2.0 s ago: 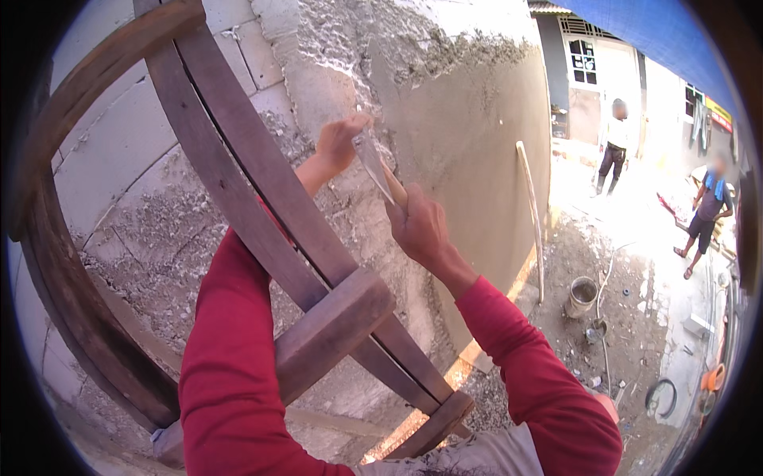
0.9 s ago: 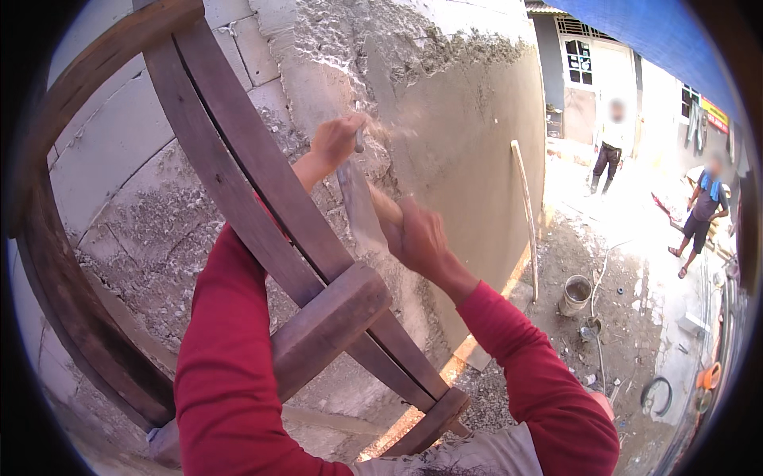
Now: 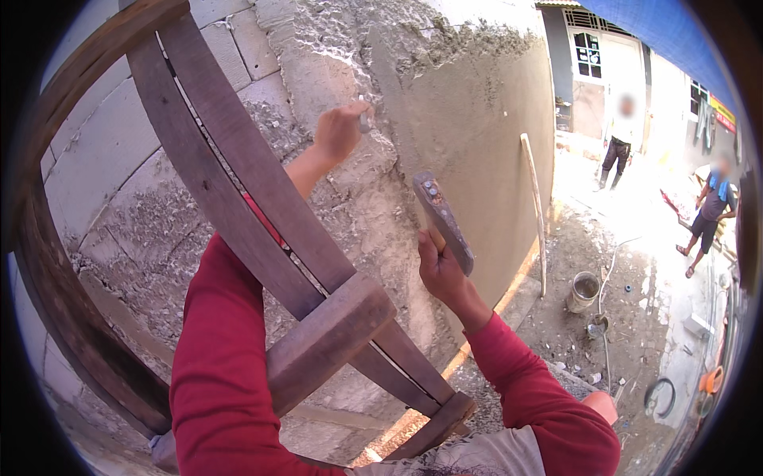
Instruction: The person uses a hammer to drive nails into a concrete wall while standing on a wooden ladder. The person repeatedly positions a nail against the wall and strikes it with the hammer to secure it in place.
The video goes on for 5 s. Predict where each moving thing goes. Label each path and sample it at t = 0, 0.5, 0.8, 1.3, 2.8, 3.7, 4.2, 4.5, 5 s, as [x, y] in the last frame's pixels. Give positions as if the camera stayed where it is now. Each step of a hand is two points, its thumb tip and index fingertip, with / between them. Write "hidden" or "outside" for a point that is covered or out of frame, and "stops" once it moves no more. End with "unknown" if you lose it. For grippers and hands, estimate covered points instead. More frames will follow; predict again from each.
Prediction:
hatchet-style hammer with wooden handle: [439, 226] [380, 160] [402, 233] [366, 176] [374, 232] [445, 214] [429, 252] [402, 246] [373, 178]
long steel nail: [362, 118] [366, 121] [368, 123] [362, 125] [363, 124] [372, 147] [374, 133] [374, 134] [365, 121]
left hand: [366, 115]/[368, 108] [368, 122]/[374, 111] [361, 116]/[370, 112] [356, 113]/[365, 109] [363, 122]/[369, 113] [370, 136]/[378, 127] [365, 131]/[375, 122] [367, 129]/[375, 124] [356, 126]/[364, 117]
right hand: [414, 236]/[426, 240] [394, 189]/[404, 192] [387, 206]/[405, 208] [381, 203]/[399, 206] [375, 209]/[392, 210] [433, 230]/[435, 236] [406, 229]/[417, 218] [392, 230]/[407, 222] [388, 214]/[403, 208]

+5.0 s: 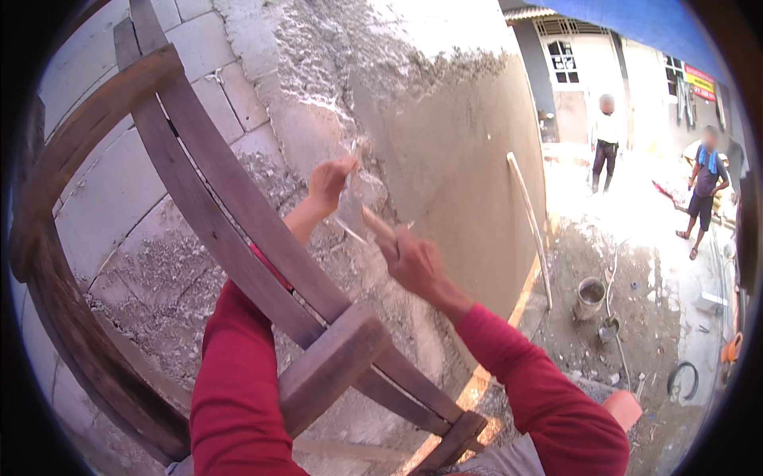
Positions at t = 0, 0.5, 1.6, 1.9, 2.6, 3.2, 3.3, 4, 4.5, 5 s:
hatchet-style hammer with wooden handle: [366, 218] [432, 240] [405, 144] [435, 124] [424, 130] [439, 170] [448, 155] [473, 240] [392, 198] [398, 238]
long steel nail: [355, 164] [353, 193] [361, 171] [370, 149] [385, 138] [366, 115] [373, 133] [373, 159] stops
left hand: [347, 170]/[354, 161] [351, 178]/[360, 171] [355, 170]/[358, 158] [351, 168]/[349, 147] [382, 151]/[385, 134] [363, 127]/[361, 125] [366, 136]/[365, 134] [359, 148]/[367, 144] stops
right hand: [383, 250]/[396, 243] [416, 254]/[418, 246] [364, 187]/[364, 182] [395, 165]/[390, 164] [398, 139]/[393, 150] [431, 202]/[422, 207] [436, 190]/[427, 194] [414, 230]/[419, 221] [397, 223]/[403, 221] [388, 246]/[399, 237]

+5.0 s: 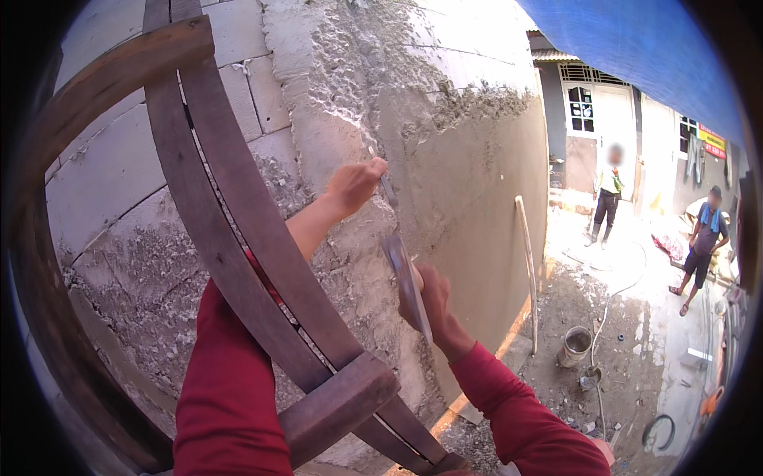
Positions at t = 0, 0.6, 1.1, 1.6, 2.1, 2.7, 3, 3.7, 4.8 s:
hatchet-style hammer with wooden handle: [408, 276] [398, 242] [415, 270] [399, 252] [429, 266] [411, 309] [429, 289] [418, 259] [453, 254]
long steel nail: [384, 182] [377, 173] [380, 179] [377, 182] [378, 188] [375, 198] [388, 202] [386, 194] [391, 238]
left hand: [370, 174]/[378, 169] [371, 177]/[380, 171] [368, 174]/[379, 170] [366, 182]/[377, 178] [364, 182]/[377, 179] [364, 186]/[371, 186] [370, 189]/[375, 190] [372, 186]/[377, 185] [376, 221]/[377, 223]
right hand: [396, 283]/[408, 275] [397, 274]/[410, 268] [398, 274]/[411, 262] [400, 276]/[408, 278] [410, 278]/[414, 272] [391, 299]/[407, 290] [405, 306]/[417, 301] [406, 279]/[412, 278] [442, 278]/[438, 289]

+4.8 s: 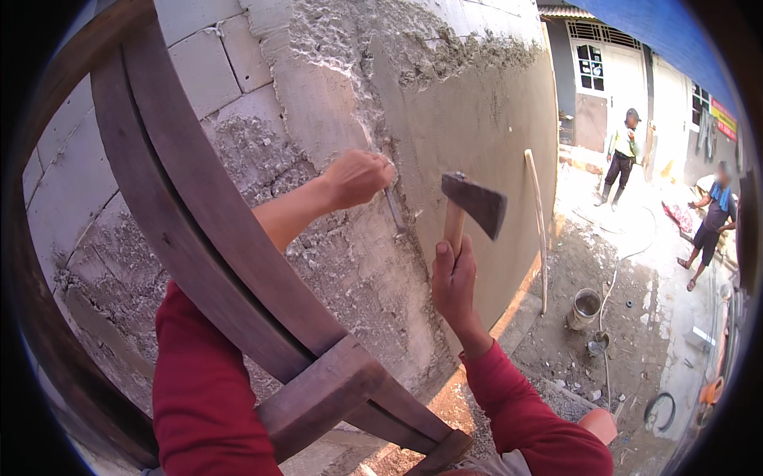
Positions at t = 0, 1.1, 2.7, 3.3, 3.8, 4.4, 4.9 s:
hatchet-style hammer with wooden handle: [458, 212] [368, 143] [426, 94] [388, 117] [363, 95] [412, 44] [430, 60]
long steel nail: [389, 194] [392, 323] [391, 315] [392, 312] [387, 316] [395, 315] [396, 315]
left hand: [371, 176]/[372, 178] [350, 338]/[339, 332] [338, 335]/[337, 335] [338, 347]/[329, 330] [338, 343]/[332, 334] [349, 338]/[330, 337] [328, 354]/[326, 333]
right hand: [445, 239]/[441, 251] [373, 163]/[388, 166] [386, 105]/[387, 110] [384, 123]/[390, 139] [369, 106]/[373, 129] [386, 74]/[381, 88] [413, 88]/[396, 108]

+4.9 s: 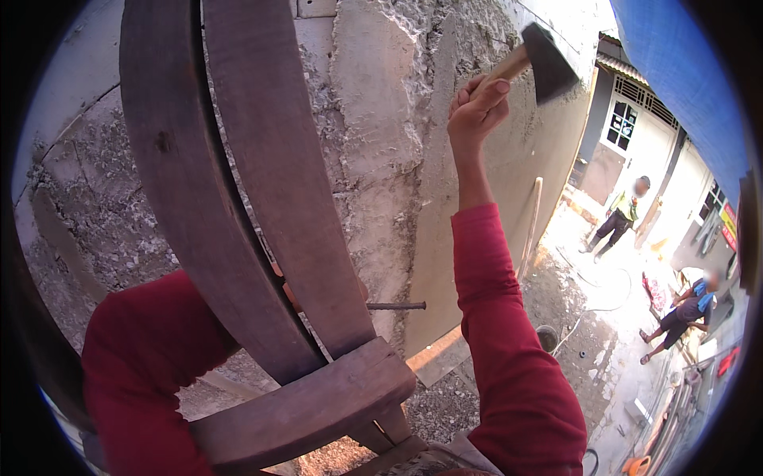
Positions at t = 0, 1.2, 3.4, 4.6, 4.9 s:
hatchet-style hammer with wooden handle: [516, 62] [427, 109] [424, 182] [432, 359] [433, 387]
long steel nail: [391, 306] [391, 297] [387, 304] [364, 297] [377, 294]
left hand: [307, 330]/[308, 304] [352, 325]/[335, 311] [324, 314]/[323, 313] [327, 306]/[314, 295] [339, 304]/[324, 291]
right hand: [491, 81]/[461, 93] [440, 105]/[431, 130] [418, 185]/[411, 208] [410, 392]/[417, 403] [414, 418]/[416, 414]

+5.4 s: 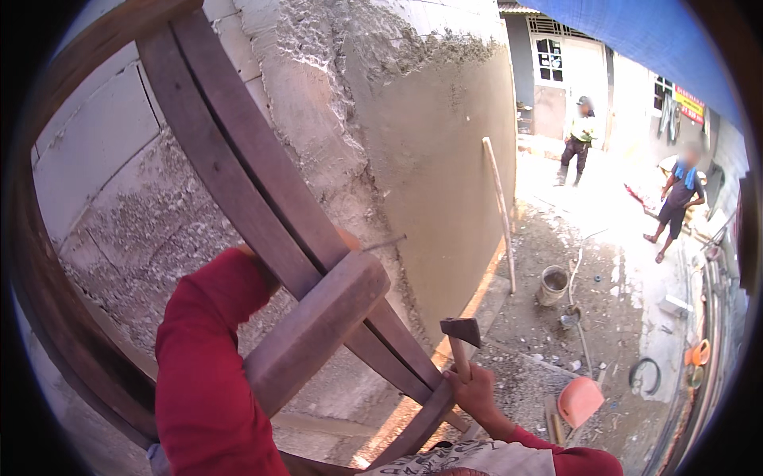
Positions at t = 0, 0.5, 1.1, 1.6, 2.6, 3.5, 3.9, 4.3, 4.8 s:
hatchet-style hammer with wooden handle: [458, 346] [462, 351] [472, 356] [476, 362] [400, 57] [408, 52] [414, 52] [412, 52] [422, 126]
long steel nail: [379, 245] [371, 237] [361, 195] [368, 140] [350, 102] [346, 97] [351, 97] [352, 96] [342, 90]
left hand: [344, 276]/[337, 274] [338, 264]/[330, 263] [334, 212]/[326, 211] [362, 131]/[359, 128] [344, 102]/[341, 100] [343, 96]/[340, 96] [354, 101]/[353, 97] [347, 103]/[351, 94] [337, 96]/[341, 86]
right hand: [448, 374]/[455, 373] [452, 372]/[456, 370] [452, 373]/[455, 373] [454, 377]/[457, 377] [364, 96]/[370, 102] [357, 94]/[359, 108] [368, 92]/[374, 108] [384, 95]/[391, 99] [401, 151]/[400, 150]

